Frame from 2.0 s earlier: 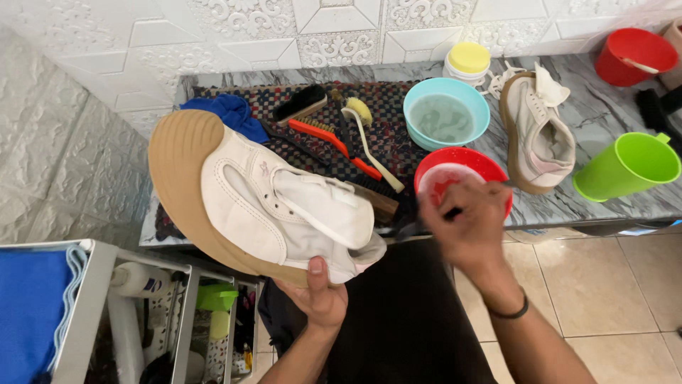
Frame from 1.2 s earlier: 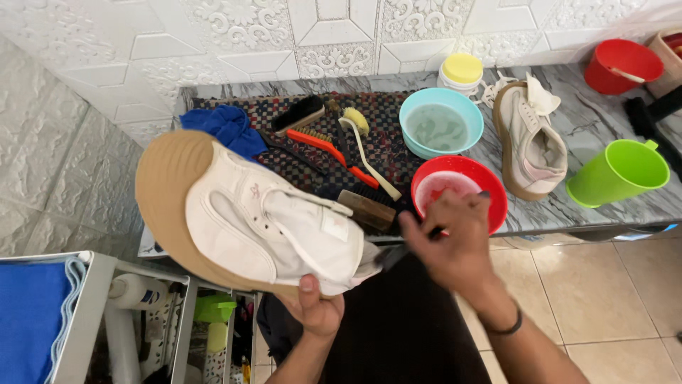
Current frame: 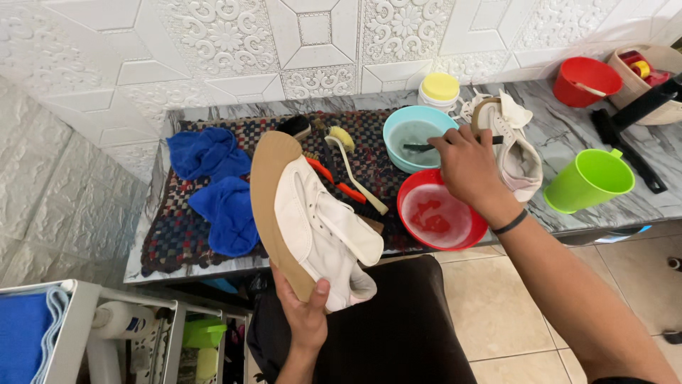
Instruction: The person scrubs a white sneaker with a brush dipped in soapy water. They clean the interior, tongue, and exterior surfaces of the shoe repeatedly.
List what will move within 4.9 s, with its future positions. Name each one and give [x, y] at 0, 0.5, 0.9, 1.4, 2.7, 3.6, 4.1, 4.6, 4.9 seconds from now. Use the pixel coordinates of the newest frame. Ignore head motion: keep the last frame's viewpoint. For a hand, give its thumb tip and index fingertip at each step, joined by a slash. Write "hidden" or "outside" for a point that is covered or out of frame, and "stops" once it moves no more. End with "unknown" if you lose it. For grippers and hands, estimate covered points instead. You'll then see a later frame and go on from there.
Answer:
white sneaker with gum sole: [311, 222] [302, 217] [313, 221] [317, 223] [239, 234] [260, 225] [274, 219] [271, 218] [275, 224]
slim black brush: [453, 144] [475, 201] [446, 236] hidden [403, 260] [473, 227] [473, 234] [408, 259] [407, 259]
left hand: [325, 287]/[284, 248] [310, 277]/[278, 243] [317, 285]/[285, 247] [328, 292]/[294, 256] [276, 306]/[241, 263] [262, 284]/[264, 241] [290, 273]/[267, 243] [295, 278]/[260, 250] [309, 286]/[261, 257]
right hand: [451, 161]/[433, 146] [481, 214]/[462, 207] [445, 252]/[429, 252] [409, 262]/[404, 265] [396, 272]/[388, 266] [466, 239]/[460, 231] [461, 243]/[454, 232] [400, 268]/[399, 265] [398, 267]/[398, 266]

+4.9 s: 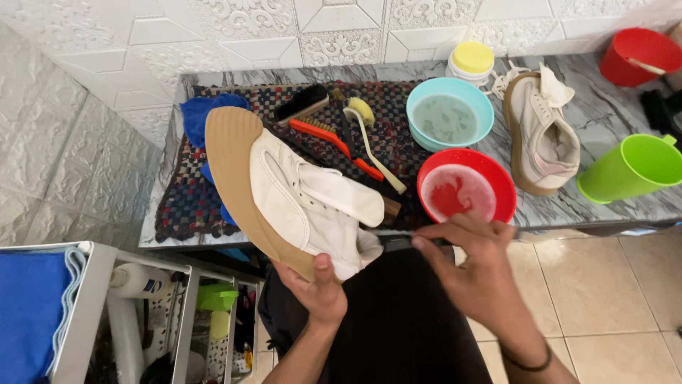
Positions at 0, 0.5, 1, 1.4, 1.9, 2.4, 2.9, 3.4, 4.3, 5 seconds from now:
white sneaker with gum sole: [290, 197] [296, 193] [286, 195] [277, 198] [290, 199] [295, 198] [278, 194] [263, 203] [278, 198] [304, 194]
slim black brush: [426, 242] [427, 246] [423, 254] [422, 238] [421, 244] [421, 252] [409, 256] [422, 245] [510, 183] [508, 147]
left hand: [323, 264]/[274, 230] [319, 260]/[279, 228] [319, 262]/[269, 232] [308, 263]/[270, 235] [319, 265]/[278, 235] [321, 264]/[284, 234] [309, 263]/[268, 231] [302, 268]/[261, 239] [258, 242]/[282, 200] [284, 238]/[307, 206]
right hand: [416, 250]/[416, 248] [414, 250]/[417, 250] [400, 258]/[401, 257] [409, 240]/[409, 243] [410, 249]/[411, 250] [404, 260]/[403, 258] [387, 262]/[383, 259] [402, 249]/[401, 248] [514, 206]/[499, 183] [508, 158]/[489, 144]

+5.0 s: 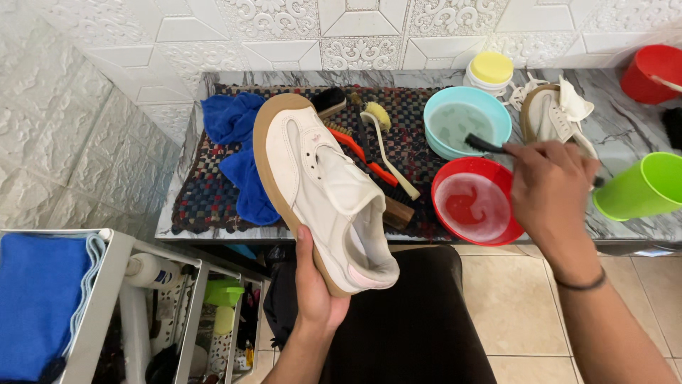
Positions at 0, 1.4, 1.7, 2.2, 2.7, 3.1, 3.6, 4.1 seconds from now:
white sneaker with gum sole: [322, 194] [340, 187] [334, 185] [331, 186] [332, 184] [326, 185] stops
slim black brush: [527, 158] [459, 230] [457, 235] [460, 234] [448, 237] [451, 235] [453, 222] [446, 222]
left hand: [300, 236]/[323, 206] [310, 221]/[344, 193] [303, 219]/[335, 191] [299, 221]/[330, 192] [302, 218]/[330, 190] [296, 219]/[320, 193] [296, 220]/[324, 192] [292, 221]/[319, 193]
right hand: [527, 169]/[507, 154] [424, 227]/[454, 253] [417, 228]/[448, 252] [420, 219]/[450, 245] [406, 222]/[438, 250] [412, 218]/[441, 246] [415, 211]/[443, 234] [407, 212]/[433, 233]

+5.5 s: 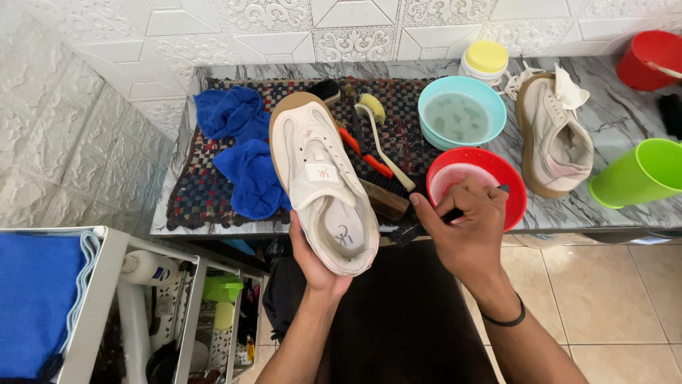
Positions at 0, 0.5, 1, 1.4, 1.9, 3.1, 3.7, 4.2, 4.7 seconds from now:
white sneaker with gum sole: [322, 183] [321, 186] [319, 182] [327, 183] [337, 184] [331, 186] [323, 185] [325, 185] [317, 186]
slim black brush: [448, 217] [444, 204] [442, 213] [451, 228] [438, 217] [444, 224] [448, 231] [536, 164] [514, 138]
left hand: [290, 214]/[319, 191] [289, 216]/[319, 191] [295, 213]/[315, 187] [314, 229]/[317, 200] [324, 227]/[321, 198] [309, 221]/[313, 196] [299, 222]/[309, 195] [305, 232]/[309, 201] [305, 236]/[301, 203]
right hand: [412, 204]/[437, 227] [423, 202]/[426, 201] [399, 225]/[396, 226] [408, 244]/[415, 250] [401, 232]/[397, 233] [406, 246]/[408, 246] [421, 247]/[418, 246] [525, 177]/[507, 158] [513, 151]/[495, 131]

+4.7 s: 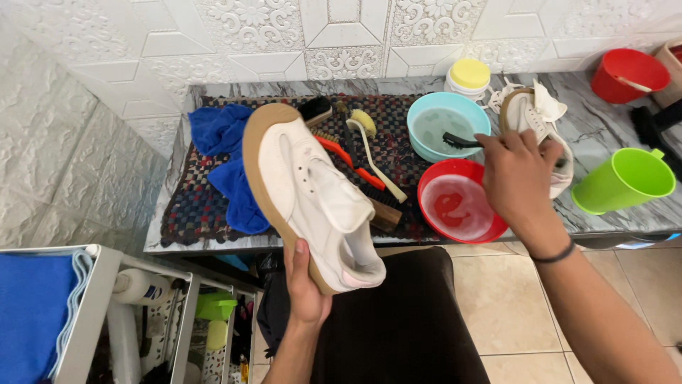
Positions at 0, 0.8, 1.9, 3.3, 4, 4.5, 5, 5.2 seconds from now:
white sneaker with gum sole: [311, 198] [355, 288] [379, 291] [371, 297] [369, 299] [363, 301] [365, 300] [371, 302]
slim black brush: [499, 149] [493, 202] [476, 218] [471, 201] [459, 196] [483, 170] [509, 188] [468, 200]
left hand: [300, 248]/[296, 215] [339, 295]/[316, 291] [353, 238]/[386, 235] [345, 241]/[379, 235] [342, 243]/[372, 227] [339, 245]/[366, 230] [343, 244]/[374, 228] [353, 246]/[380, 231]
right hand: [498, 162]/[480, 143] [494, 220]/[483, 196] [464, 239]/[437, 221] [448, 220]/[429, 213] [425, 217]/[440, 231] [481, 195]/[448, 186] [488, 203]/[476, 195] [448, 227]/[431, 225]

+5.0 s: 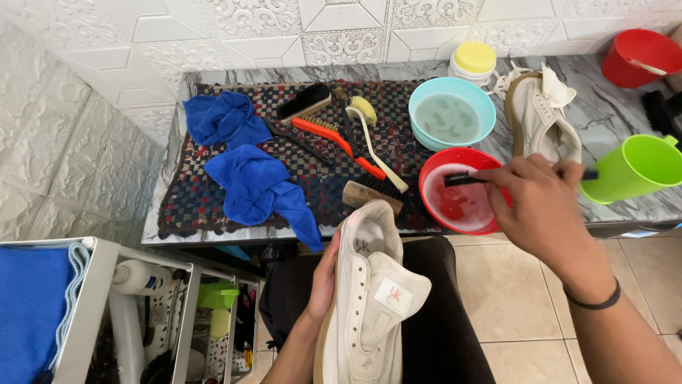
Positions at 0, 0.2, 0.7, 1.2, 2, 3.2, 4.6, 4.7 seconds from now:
slim black brush: [514, 178] [470, 192] [462, 183] [444, 198] [472, 202] [492, 193] [522, 198] [525, 191]
left hand: [341, 237]/[373, 220] [352, 239]/[379, 223] [353, 244]/[377, 224] [355, 246]/[378, 225] [358, 242]/[387, 227] [342, 239]/[374, 223] [333, 234]/[366, 216] [333, 233]/[366, 215]
right hand: [491, 194]/[478, 185] [449, 219]/[432, 218] [425, 207]/[432, 216] [420, 228]/[407, 228] [448, 225]/[430, 227] [443, 191]/[444, 201] [499, 210]/[486, 196] [498, 206]/[486, 192]

